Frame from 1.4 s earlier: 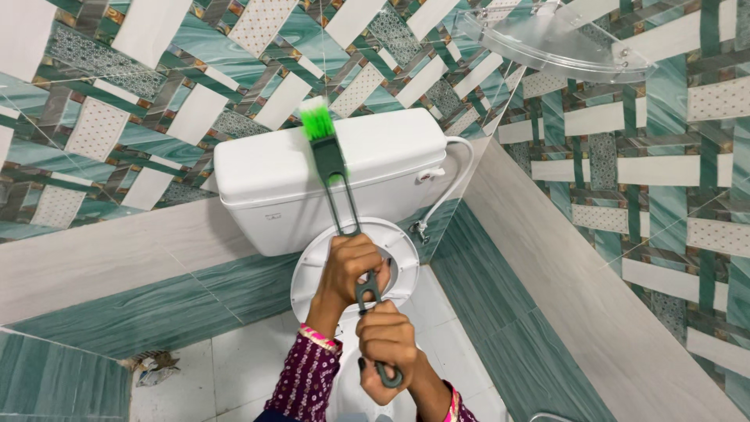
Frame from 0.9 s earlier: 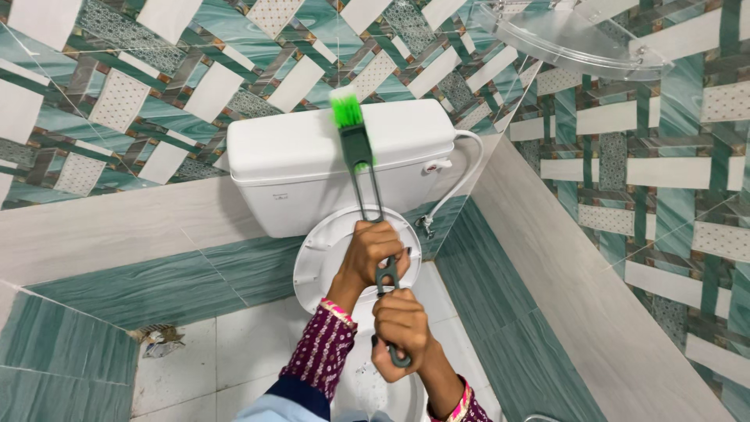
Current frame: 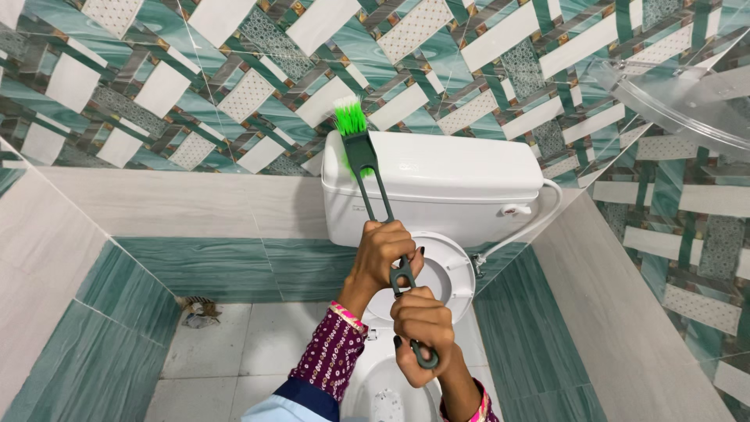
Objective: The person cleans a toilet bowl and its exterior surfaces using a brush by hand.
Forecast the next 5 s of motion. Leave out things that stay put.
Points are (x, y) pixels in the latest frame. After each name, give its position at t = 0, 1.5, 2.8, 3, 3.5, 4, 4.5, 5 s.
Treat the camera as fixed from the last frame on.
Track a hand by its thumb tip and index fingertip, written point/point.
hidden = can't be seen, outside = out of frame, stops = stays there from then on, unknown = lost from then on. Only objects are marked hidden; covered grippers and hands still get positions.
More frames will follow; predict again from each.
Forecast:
dark green toilet brush with bright green bristles: (382, 222) (322, 196) (460, 217) (460, 229) (483, 225) (498, 231) (455, 283) (417, 340)
left hand: (418, 254)/(403, 263) (355, 224)/(339, 234) (473, 273)/(457, 266) (472, 289)/(458, 285) (493, 275)/(479, 272) (494, 283)/(495, 279) (448, 328)/(447, 328) (395, 373)/(392, 368)
right hand: (406, 348)/(409, 338) (326, 319)/(343, 312) (425, 329)/(438, 331) (419, 320)/(439, 328) (443, 320)/(452, 319) (461, 315)/(466, 319) (430, 364)/(458, 336) (404, 369)/(403, 360)

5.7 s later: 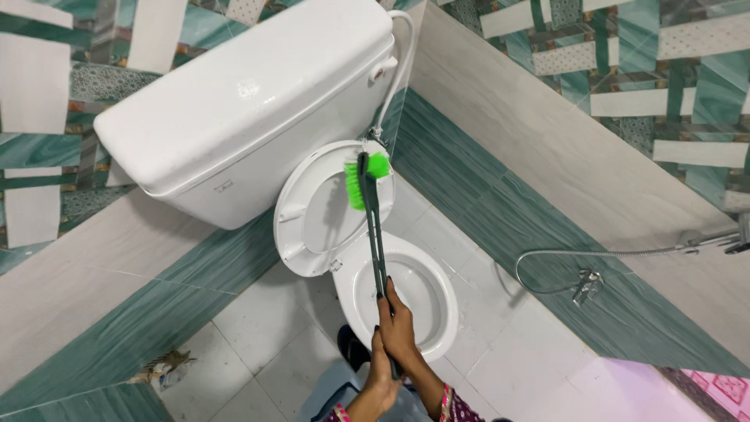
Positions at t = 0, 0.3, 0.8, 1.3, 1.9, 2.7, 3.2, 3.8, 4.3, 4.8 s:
dark green toilet brush with bright green bristles: (379, 267) (357, 305) (356, 300) (360, 285) (365, 264) (372, 269) (359, 264) (354, 265) (345, 267) (327, 308)
left hand: (372, 331)/(399, 336) (376, 359)/(411, 358) (372, 358)/(397, 354) (358, 349)/(365, 355) (358, 342)/(359, 351) (369, 352)/(370, 360) (340, 321)/(336, 330) (341, 321)/(334, 336) (322, 328)/(320, 343) (315, 369)/(307, 382)
right hand: (381, 299)/(389, 278) (371, 342)/(374, 311) (362, 332)/(367, 302) (353, 313)/(359, 294) (365, 273)/(358, 283) (368, 285)/(368, 275) (359, 269)/(351, 282) (355, 263)/(349, 278) (343, 272)/(333, 280) (329, 312)/(321, 320)

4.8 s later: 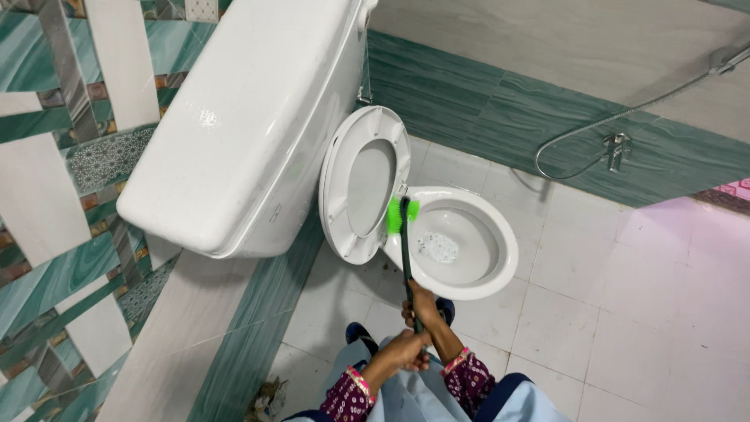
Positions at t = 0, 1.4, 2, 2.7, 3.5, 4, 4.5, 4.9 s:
dark green toilet brush with bright green bristles: (408, 277) (437, 290) (407, 332) (401, 346) (405, 359) (401, 346) (392, 338) (391, 334)
left hand: (432, 336)/(430, 350) (476, 333)/(477, 349) (422, 336)/(423, 334) (413, 390)/(414, 376) (433, 404)/(425, 394) (428, 406)/(422, 399) (422, 402)/(423, 391) (419, 407)/(422, 388)
right hand: (412, 279)/(406, 291) (443, 292)/(436, 304) (430, 369)/(426, 390) (411, 364)/(401, 364) (416, 378)/(410, 387) (409, 370)/(402, 374) (405, 379)/(404, 365) (403, 378)/(407, 365)

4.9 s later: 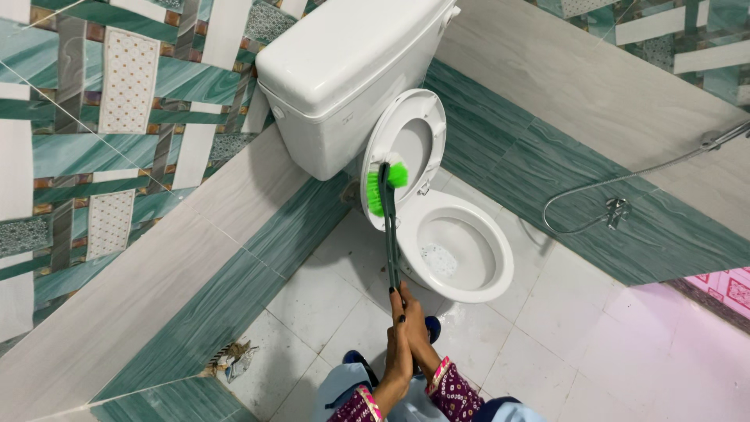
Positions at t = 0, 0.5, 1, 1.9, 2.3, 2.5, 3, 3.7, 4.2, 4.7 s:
dark green toilet brush with bright green bristles: (393, 259) (393, 260) (397, 235) (412, 178) (397, 219) (419, 183) (387, 214) (397, 211) (396, 198) (407, 195)
left hand: (401, 316)/(400, 322) (400, 318)/(397, 320) (403, 301)/(396, 278) (393, 223)/(398, 237) (392, 277)/(392, 266) (396, 226)/(410, 252) (376, 273)/(385, 272) (377, 260)/(374, 276) (391, 235)/(373, 261) (404, 219)/(385, 246)
right hand: (393, 294)/(394, 294) (394, 292)/(395, 292) (398, 274)/(394, 271) (402, 196)/(399, 200) (392, 256)/(401, 242) (409, 200)/(408, 206) (380, 248)/(384, 240) (385, 240)/(377, 245) (387, 223)/(380, 230) (398, 211)/(389, 219)

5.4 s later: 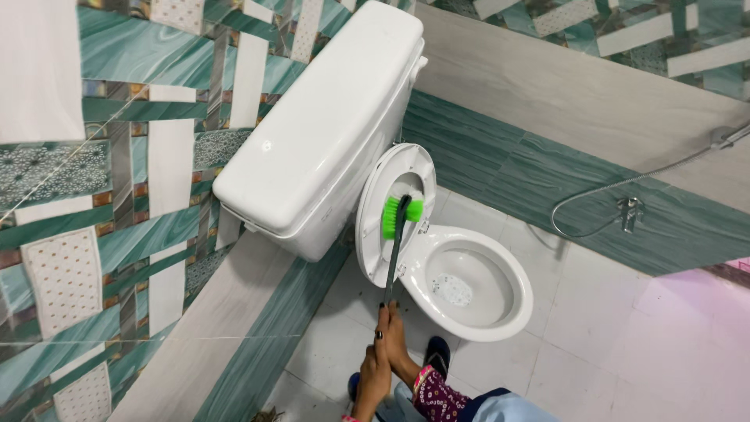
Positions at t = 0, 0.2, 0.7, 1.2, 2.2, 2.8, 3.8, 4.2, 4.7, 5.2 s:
dark green toilet brush with bright green bristles: (390, 279) (393, 303) (400, 314) (403, 339) (418, 305) (420, 300) (474, 289) (459, 270) (472, 267) (482, 289)
left hand: (380, 333)/(380, 337) (400, 356)/(387, 338) (407, 363)/(408, 381) (393, 375)/(407, 403) (405, 348)/(414, 372) (404, 343)/(411, 370) (449, 319)/(453, 347) (451, 307)/(457, 333) (462, 302)/(472, 327) (467, 326)/(470, 338)
right hand: (384, 302)/(382, 301) (389, 318)/(385, 316) (396, 339)/(391, 341) (396, 350)/(394, 353) (415, 317)/(428, 304) (417, 304)/(430, 299) (471, 288)/(483, 287) (462, 274)/(470, 266) (471, 272)/(479, 267) (479, 297)/(489, 288)

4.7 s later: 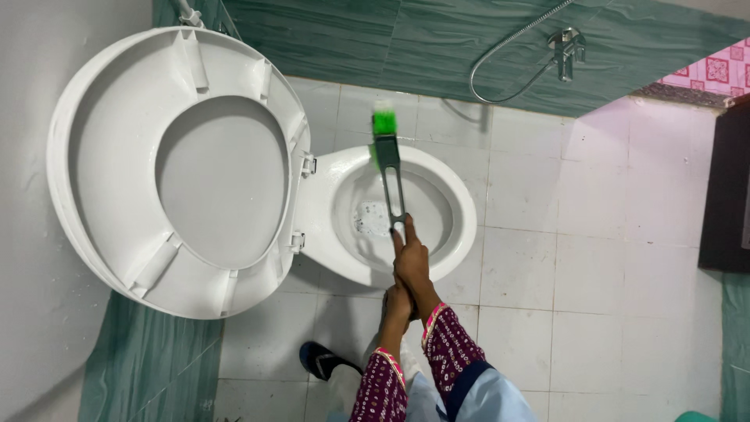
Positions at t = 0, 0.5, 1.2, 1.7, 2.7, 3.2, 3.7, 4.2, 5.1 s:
dark green toilet brush with bright green bristles: (398, 220) (420, 243) (420, 344) (389, 340) (392, 341) (357, 344) (370, 351) (373, 333) (364, 280)
left hand: (398, 270)/(419, 297) (412, 301)/(421, 309) (397, 404)/(397, 392) (370, 362)/(396, 359) (407, 349)/(374, 320) (381, 354)/(357, 331) (389, 360)/(358, 331) (383, 353)/(357, 318) (377, 297)/(357, 282)
right hand: (396, 234)/(407, 217) (416, 262)/(428, 240) (415, 358)/(407, 364) (390, 349)/(385, 359) (398, 391)/(391, 391) (388, 407)/(390, 386) (385, 402)/(385, 383) (388, 385)/(376, 389) (381, 315)/(363, 345)

